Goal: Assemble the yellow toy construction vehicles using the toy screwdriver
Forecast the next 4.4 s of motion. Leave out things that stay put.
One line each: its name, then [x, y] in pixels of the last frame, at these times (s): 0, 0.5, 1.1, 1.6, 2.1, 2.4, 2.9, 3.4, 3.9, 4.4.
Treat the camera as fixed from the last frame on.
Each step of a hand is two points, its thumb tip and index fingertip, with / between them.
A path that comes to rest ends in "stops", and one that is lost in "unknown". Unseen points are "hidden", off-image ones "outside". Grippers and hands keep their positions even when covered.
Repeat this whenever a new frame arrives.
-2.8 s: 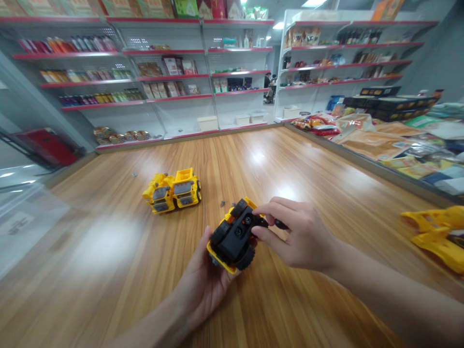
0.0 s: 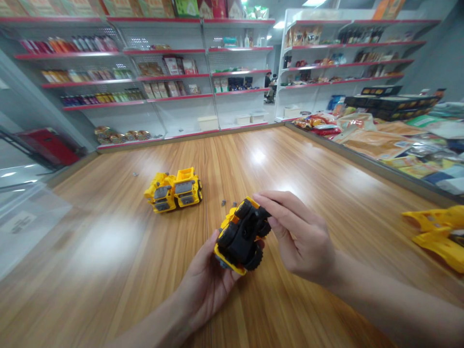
yellow toy truck with gray cab and black chassis: [241, 238] [243, 245] [243, 249] [243, 247] [235, 237] [236, 237] [244, 261] [241, 260] [243, 256] [242, 245]
black toy screwdriver: [264, 222] [264, 226] [265, 227] [264, 225] [259, 223] [265, 223] [269, 237] [268, 234] [264, 225] [269, 217]
left hand: [223, 231]/[245, 226] [226, 234]/[247, 228] [223, 234]/[249, 232] [223, 233]/[247, 228] [227, 244]/[227, 228] [228, 243]/[229, 227] [240, 254]/[246, 235] [237, 252]/[241, 238] [237, 247]/[241, 243] [236, 248]/[233, 232]
right hand: [275, 223]/[254, 200] [267, 226]/[255, 205] [269, 230]/[256, 206] [273, 233]/[254, 208] [259, 215]/[263, 226] [260, 226]/[254, 225] [260, 243]/[261, 244] [261, 242]/[253, 237] [257, 230]/[248, 219] [261, 221]/[259, 220]

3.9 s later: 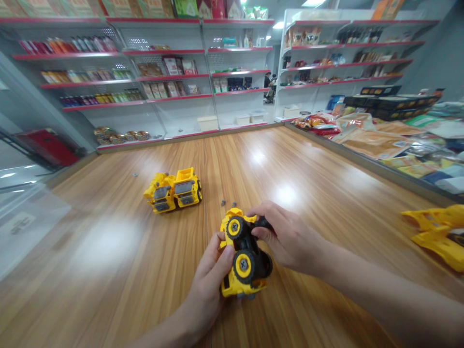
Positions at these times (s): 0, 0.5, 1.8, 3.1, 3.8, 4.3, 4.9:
yellow toy truck with gray cab and black chassis: [242, 256] [242, 245] [245, 242] [246, 271] [242, 275] stops
black toy screwdriver: [263, 224] [269, 216] [271, 214] [271, 212] [276, 249] [270, 241] [275, 241]
yellow toy excavator platform: [261, 231] [261, 231] [261, 231] [255, 225] [256, 260] [256, 258] [258, 263]
left hand: [237, 247]/[241, 243] [236, 248]/[232, 232] [238, 259]/[230, 232] [232, 285]/[238, 259] [234, 284]/[242, 265] [226, 289]/[240, 265] [224, 288]/[240, 266]
right hand: [257, 230]/[248, 219] [261, 221]/[258, 220] [265, 218]/[260, 218] [268, 214]/[263, 216] [273, 245]/[268, 246] [260, 246]/[251, 237] [261, 241]/[245, 242]

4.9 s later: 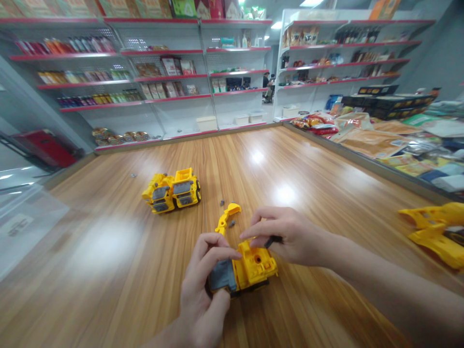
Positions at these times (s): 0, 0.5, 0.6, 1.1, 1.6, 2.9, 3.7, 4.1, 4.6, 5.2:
yellow toy truck with gray cab and black chassis: [240, 274] [239, 276] [240, 280] [247, 288] [255, 293] [249, 288] [247, 286] [247, 286] [241, 271] [240, 271]
black toy screwdriver: [273, 241] [273, 245] [274, 246] [271, 234] [276, 240] [263, 210] [278, 234] [278, 233] [264, 217] [264, 230]
yellow toy excavator platform: [257, 262] [261, 272] [263, 274] [265, 281] [273, 286] [265, 273] [263, 274] [264, 273] [254, 256] [254, 257]
gray toy screw: [232, 224] [232, 224] [232, 224] [232, 224] [232, 224] [232, 224] [262, 261] [266, 267] [257, 252] [257, 253]
left hand: [223, 288]/[239, 266] [223, 290]/[241, 263] [223, 290]/[245, 265] [230, 299]/[253, 277] [235, 309]/[264, 290] [236, 310]/[258, 282] [234, 302]/[256, 279] [233, 303]/[256, 278] [226, 284]/[248, 261] [225, 281]/[248, 259]
right hand: [260, 240]/[244, 241] [256, 260]/[246, 257] [257, 263]/[248, 260] [258, 270]/[253, 255] [266, 277]/[257, 263] [253, 213]/[250, 214] [267, 269]/[266, 261] [262, 252]/[261, 251] [264, 217]/[256, 224] [258, 237]/[243, 217]

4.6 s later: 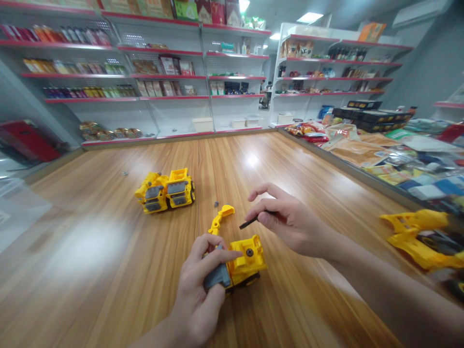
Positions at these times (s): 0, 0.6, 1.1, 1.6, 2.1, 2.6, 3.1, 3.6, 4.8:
black toy screwdriver: [257, 217] [257, 230] [255, 232] [252, 234] [248, 237] [248, 237] stops
right hand: [258, 217]/[250, 224] [252, 237]/[237, 218] [251, 238]/[237, 223] [250, 243]/[234, 225] [255, 238]/[232, 226] [249, 244]/[237, 231] [252, 242]/[237, 231] [253, 242]/[234, 229] [253, 240]/[232, 232]

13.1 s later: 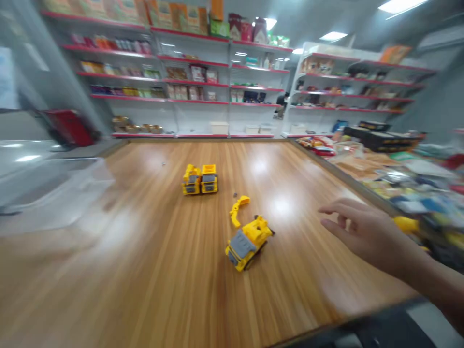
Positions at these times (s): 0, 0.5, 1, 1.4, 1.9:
right hand: [327, 222]/[320, 213] outside/[460, 330] outside outside outside/[412, 264]

